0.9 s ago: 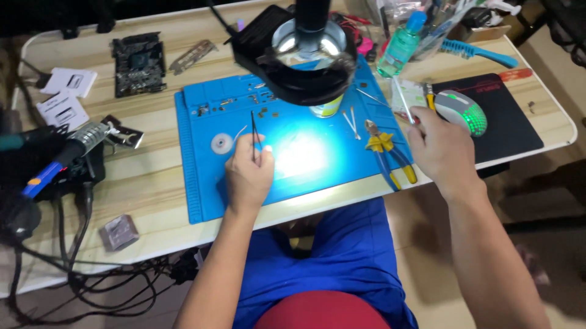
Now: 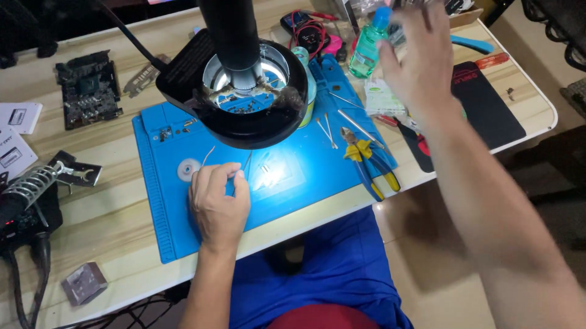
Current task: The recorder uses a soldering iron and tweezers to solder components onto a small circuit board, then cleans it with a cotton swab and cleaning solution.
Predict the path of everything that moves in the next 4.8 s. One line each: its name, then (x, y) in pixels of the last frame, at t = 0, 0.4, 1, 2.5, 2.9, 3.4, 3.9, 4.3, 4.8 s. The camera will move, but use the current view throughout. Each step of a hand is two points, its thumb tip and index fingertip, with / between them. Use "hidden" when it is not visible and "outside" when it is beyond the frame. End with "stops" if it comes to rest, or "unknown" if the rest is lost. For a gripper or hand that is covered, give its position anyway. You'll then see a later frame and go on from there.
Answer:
green translucent bottle: (367, 49) (368, 53) (270, 206) (170, 159) (166, 131) (185, 146) (215, 159) (223, 164) (239, 165)
blue bottle cap: (382, 17) (385, 25) (286, 189) (359, 99) (349, 102) (335, 106) (319, 110) stops
white cotton swab: (329, 130) (329, 130) (329, 130) (329, 130) (330, 126) (331, 122) (331, 112) (316, 144) (266, 167)
left hand: (237, 177)/(236, 168) (237, 179)/(234, 166) (285, 227)/(268, 194) (199, 169)/(178, 166) (189, 144)/(166, 139) (205, 160)/(183, 142) (227, 173)/(212, 149) (226, 178)/(217, 153) (235, 175)/(230, 156)
right hand: (381, 41)/(393, 23) (376, 39)/(382, 8) (295, 211)/(269, 182) (355, 107)/(360, 90) (315, 134)/(322, 127) (322, 119)/(324, 113) (340, 104)/(339, 92) (337, 136)/(333, 127) (281, 158)/(277, 156)

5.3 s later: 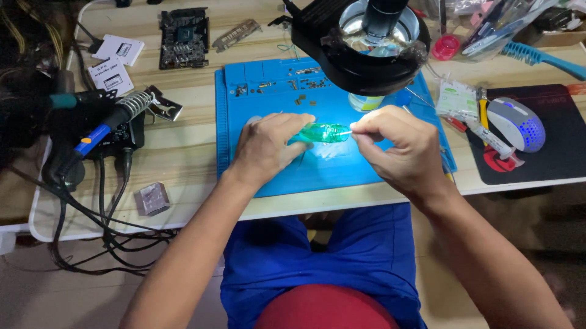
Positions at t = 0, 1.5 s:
green translucent bottle: (319, 134) (235, 89)
left hand: (309, 142)/(314, 122) (238, 127)/(220, 103)
right hand: (359, 127)/(353, 130) (364, 142)/(363, 138)

